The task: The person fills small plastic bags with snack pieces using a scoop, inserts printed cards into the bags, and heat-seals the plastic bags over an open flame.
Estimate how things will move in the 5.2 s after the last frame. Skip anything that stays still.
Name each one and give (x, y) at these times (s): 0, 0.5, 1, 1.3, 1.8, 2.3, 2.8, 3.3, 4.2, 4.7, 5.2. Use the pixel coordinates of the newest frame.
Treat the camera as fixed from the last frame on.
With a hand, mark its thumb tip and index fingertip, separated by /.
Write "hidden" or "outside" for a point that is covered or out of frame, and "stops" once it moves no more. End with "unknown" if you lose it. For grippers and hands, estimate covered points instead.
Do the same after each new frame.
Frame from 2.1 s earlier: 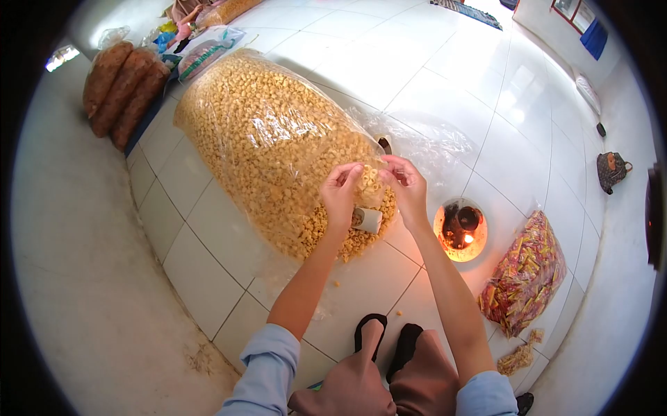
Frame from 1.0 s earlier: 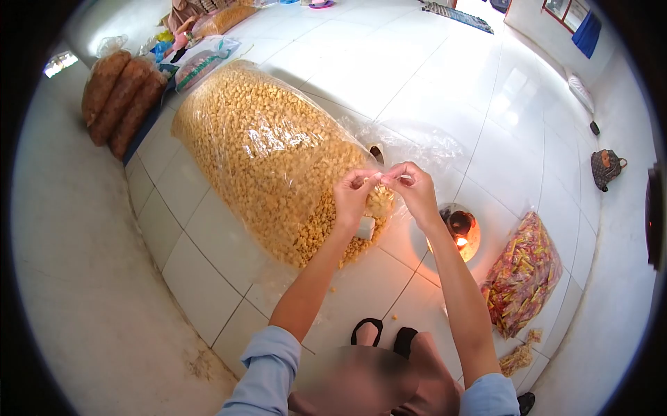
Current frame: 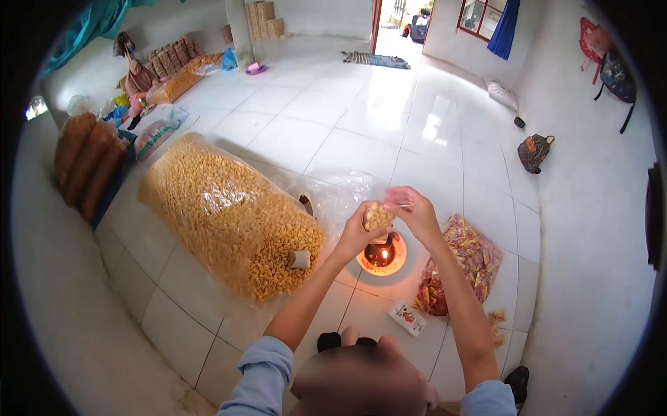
small clear plastic bag of snacks: (377, 218) (353, 232) (281, 262) (275, 265) (268, 267) (272, 254) (270, 252) (268, 250) (263, 252) (302, 249) (424, 266)
white plastic scoop: (299, 259) (299, 259) (295, 257) (293, 256) (298, 253) (288, 236) (294, 231) (279, 233) (294, 262) stops
left hand: (388, 227)/(382, 206) (367, 239)/(351, 222) (294, 266)/(284, 259) (285, 265)/(274, 261) (278, 266)/(267, 263) (282, 256)/(270, 250) (279, 254)/(267, 247) (278, 250)/(265, 244) (276, 253)/(264, 249) (310, 256)/(303, 246) (428, 277)/(425, 263)
right hand: (391, 199)/(389, 196) (360, 216)/(363, 212) (282, 255)/(284, 250) (286, 250)/(287, 242) (304, 261)/(299, 239) (300, 238)/(281, 217) (299, 240)/(292, 216) (290, 228)/(273, 214) (292, 263)/(291, 245) (306, 237)/(308, 237) (433, 262)/(434, 259)

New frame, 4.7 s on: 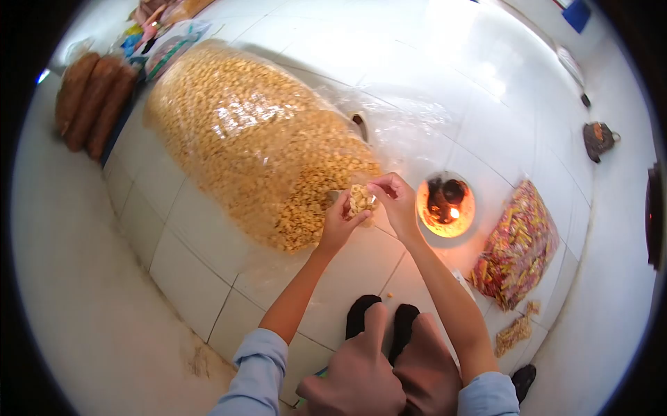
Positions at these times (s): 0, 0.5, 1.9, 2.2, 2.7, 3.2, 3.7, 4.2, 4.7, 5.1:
small clear plastic bag of snacks: (361, 201) (521, 266) (507, 271) (508, 270) (518, 265) (516, 261) (519, 253) (535, 253) (538, 255) (546, 258)
red and yellow printed card: hidden hidden (556, 265) (536, 274) (531, 268) (525, 264) (521, 254) (535, 254) (539, 255) (546, 260)
left hand: (370, 211)/(361, 193) (519, 279)/(519, 259) (508, 282)/(507, 267) (511, 282)/(511, 265) (510, 274)/(511, 257) (513, 269)/(514, 253) (523, 258)/(525, 240) (540, 227)/(538, 230) (548, 229)/(544, 227) (551, 231)/(550, 231)
right hand: (370, 186)/(372, 185) (535, 267)/(535, 261) (566, 259)/(564, 255) (544, 267)/(540, 264) (543, 257)/(542, 251) (534, 259)/(539, 247) (532, 250)/(531, 246) (553, 240)/(553, 238) (555, 242)/(555, 238) (563, 249)/(564, 246)

